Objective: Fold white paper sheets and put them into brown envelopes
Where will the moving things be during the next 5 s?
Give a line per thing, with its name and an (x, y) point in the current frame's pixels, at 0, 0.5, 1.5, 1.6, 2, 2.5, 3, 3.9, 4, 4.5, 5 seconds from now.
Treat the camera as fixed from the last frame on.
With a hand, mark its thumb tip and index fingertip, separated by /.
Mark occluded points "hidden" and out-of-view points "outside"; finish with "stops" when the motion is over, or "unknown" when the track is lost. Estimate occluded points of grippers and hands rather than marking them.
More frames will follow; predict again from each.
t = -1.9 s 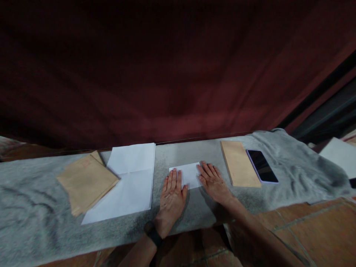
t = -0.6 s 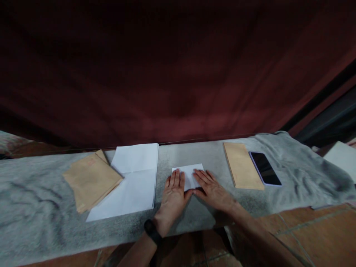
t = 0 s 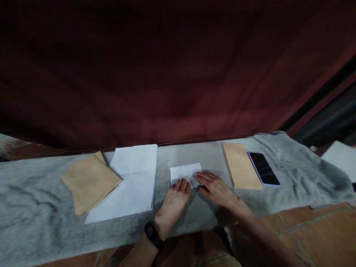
folded white paper sheet: (186, 176) (184, 167) (197, 184) (196, 184) (196, 184) (198, 184) (197, 183) (195, 182) (195, 182) (195, 183) (197, 184)
left hand: (182, 194)/(190, 188) (177, 176)/(176, 175) (181, 190)/(180, 192) (180, 189)/(180, 190) (179, 189)/(181, 188) (196, 193)/(190, 177) (193, 191)/(185, 176) (187, 191)/(180, 178) (184, 193)/(179, 179) (203, 203)/(201, 186) (206, 208)/(204, 189)
right hand: (202, 189)/(193, 178) (205, 170)/(205, 161) (205, 173)/(200, 165) (205, 173)/(199, 165) (195, 183)/(191, 173) (195, 191)/(190, 176) (209, 184)/(209, 171) (205, 194)/(206, 180) (207, 194)/(208, 180) (209, 191)/(208, 178) (203, 194)/(200, 179)

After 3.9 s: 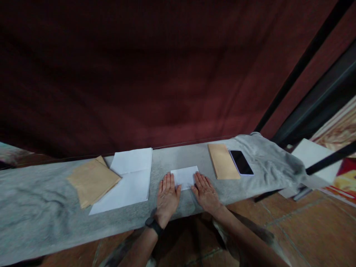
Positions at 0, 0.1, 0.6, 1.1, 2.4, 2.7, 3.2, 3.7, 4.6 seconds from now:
left hand: (178, 186)/(172, 176) (176, 187)/(171, 177) (191, 194)/(190, 180) (194, 197)/(192, 182) (185, 191)/(178, 178) (180, 185)/(177, 174) (185, 183)/(183, 171) (184, 181)/(178, 170) (182, 182)/(176, 171)
right hand: (194, 187)/(194, 176) (195, 187)/(196, 175) (196, 183)/(196, 174) (191, 187)/(189, 175) (199, 183)/(198, 172) (199, 180)/(197, 171) (190, 181)/(190, 170) (192, 180)/(193, 169) (189, 181)/(189, 169)

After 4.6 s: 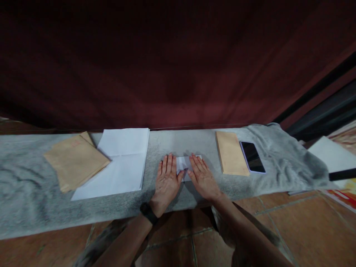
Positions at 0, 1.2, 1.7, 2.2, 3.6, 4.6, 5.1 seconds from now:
left hand: (181, 171)/(175, 158) (180, 182)/(178, 167) (176, 174)/(181, 171) (171, 161)/(173, 158) (187, 174)/(186, 160) (188, 176)/(179, 161) (183, 176)/(179, 161)
right hand: (190, 172)/(190, 158) (196, 174)/(198, 160) (203, 165)/(199, 158) (200, 163)/(198, 167) (191, 169)/(192, 158) (193, 170)/(197, 158) (186, 174)/(186, 161)

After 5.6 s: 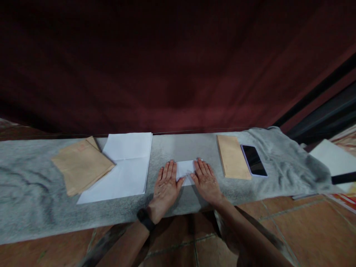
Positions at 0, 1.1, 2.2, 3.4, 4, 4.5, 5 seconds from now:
left hand: (182, 178)/(176, 164) (188, 180)/(182, 165) (186, 179)/(182, 165) (183, 177)/(175, 163) (180, 176)/(174, 163) (179, 175)/(173, 163) (177, 172)/(177, 161)

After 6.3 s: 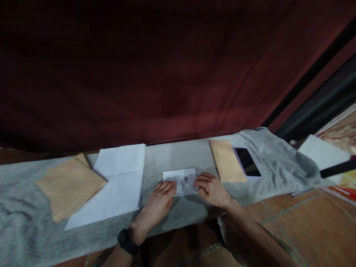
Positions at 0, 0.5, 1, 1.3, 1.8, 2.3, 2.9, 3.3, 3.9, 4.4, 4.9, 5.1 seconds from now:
left hand: (170, 196)/(178, 195) (178, 192)/(183, 184) (177, 189)/(177, 174) (180, 192)/(173, 176) (170, 197)/(171, 179) (163, 198)/(170, 179) (165, 199)/(170, 179) (182, 186)/(179, 171) (182, 189)/(171, 175) (181, 189)/(170, 175) stops
right hand: (199, 188)/(194, 189) (186, 184)/(180, 175) (182, 188)/(183, 173) (187, 186)/(188, 172) (192, 192)/(192, 172) (196, 191)/(194, 173) (179, 190)/(177, 176) (182, 190)/(178, 176) (186, 185)/(186, 172) (189, 183)/(191, 169) stops

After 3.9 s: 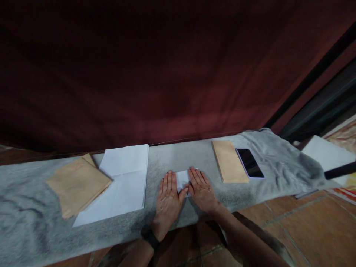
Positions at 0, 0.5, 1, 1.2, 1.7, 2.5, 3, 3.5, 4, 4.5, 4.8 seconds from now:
folded white paper sheet: (183, 184) (184, 183) (184, 183) (184, 183) (183, 182) (186, 182) (184, 184) (185, 184) (185, 180) (182, 175) (181, 178)
left hand: (185, 189)/(175, 175) (184, 188)/(174, 175) (183, 188)/(173, 175) (182, 187)/(173, 175) (180, 187)/(173, 175) (180, 186)/(184, 170) (178, 187)/(176, 174) (181, 194)/(178, 177) (172, 192)/(181, 184) (169, 175)/(163, 164) (167, 181)/(169, 169)
right hand: (189, 185)/(189, 172) (192, 183)/(194, 170) (192, 182)/(194, 169) (192, 182)/(194, 170) (191, 181)/(193, 169) (180, 181)/(178, 171) (185, 184)/(185, 171) (197, 183)/(193, 171) (206, 181)/(194, 171) (194, 173)/(195, 178) (198, 177)/(195, 171)

